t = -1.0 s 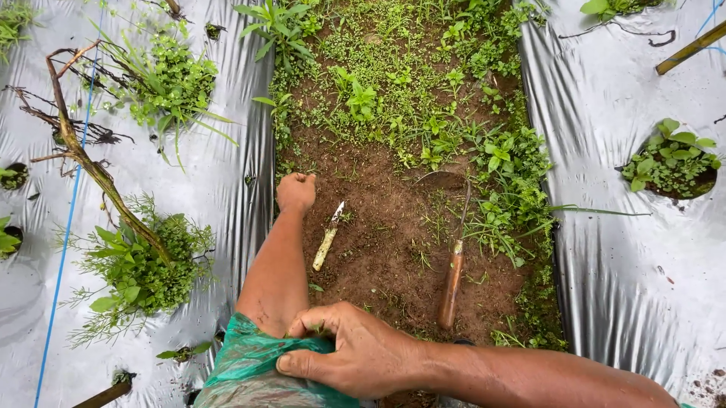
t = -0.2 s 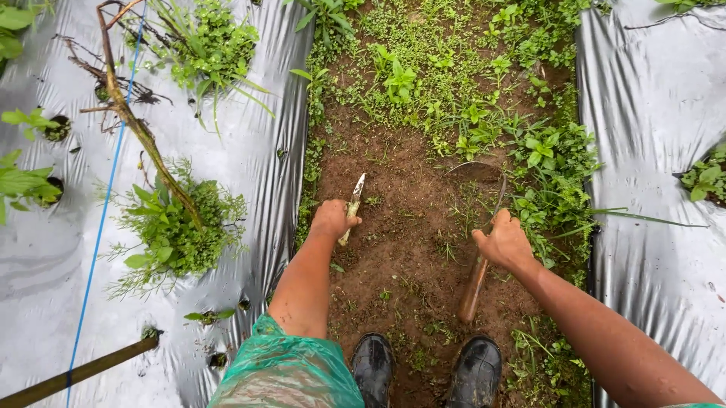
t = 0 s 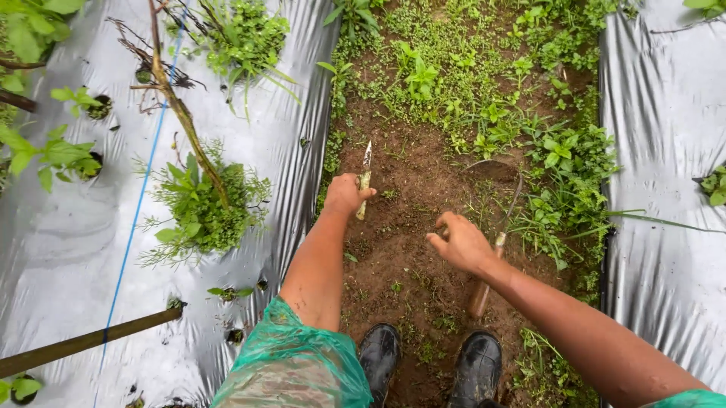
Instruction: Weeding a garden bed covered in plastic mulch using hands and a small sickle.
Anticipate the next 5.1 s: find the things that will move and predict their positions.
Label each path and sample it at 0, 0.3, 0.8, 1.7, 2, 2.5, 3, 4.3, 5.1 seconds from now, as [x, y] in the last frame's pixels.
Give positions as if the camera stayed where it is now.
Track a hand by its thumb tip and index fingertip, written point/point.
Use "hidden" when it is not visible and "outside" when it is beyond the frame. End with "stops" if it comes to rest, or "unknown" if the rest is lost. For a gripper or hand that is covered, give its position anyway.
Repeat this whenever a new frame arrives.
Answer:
small knife with pale handle: [365, 180] [353, 190] [232, 223] outside outside outside [52, 285] [109, 253] [35, 264]
left hand: [376, 194]/[357, 195] [382, 198]/[365, 204] [322, 183]/[319, 197] [205, 224]/[194, 212] [233, 241]/[213, 211] [231, 225]/[232, 213] [215, 224]/[217, 216] [228, 217]/[223, 199] [212, 196]/[209, 197]
right hand: [429, 241]/[436, 231] [371, 224]/[383, 200] [332, 209]/[339, 187] [257, 246]/[277, 228] [249, 244]/[266, 235] [233, 241]/[263, 204] [247, 218]/[273, 198] [258, 212]/[262, 218] [242, 208]/[253, 196]

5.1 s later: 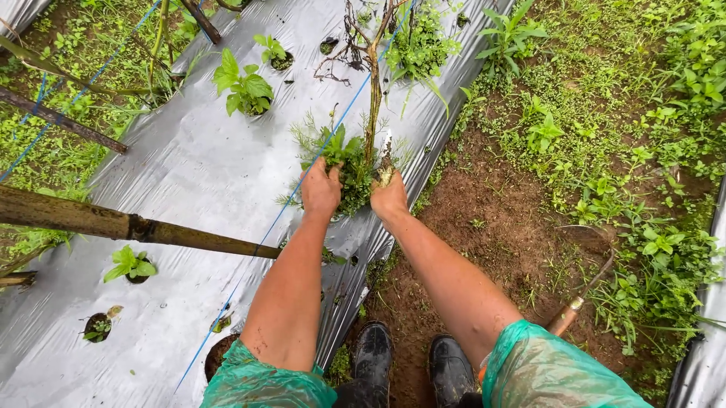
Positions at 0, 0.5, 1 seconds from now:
left hand: [336, 166]/[331, 166] [342, 172]/[324, 150] [335, 176]/[328, 157]

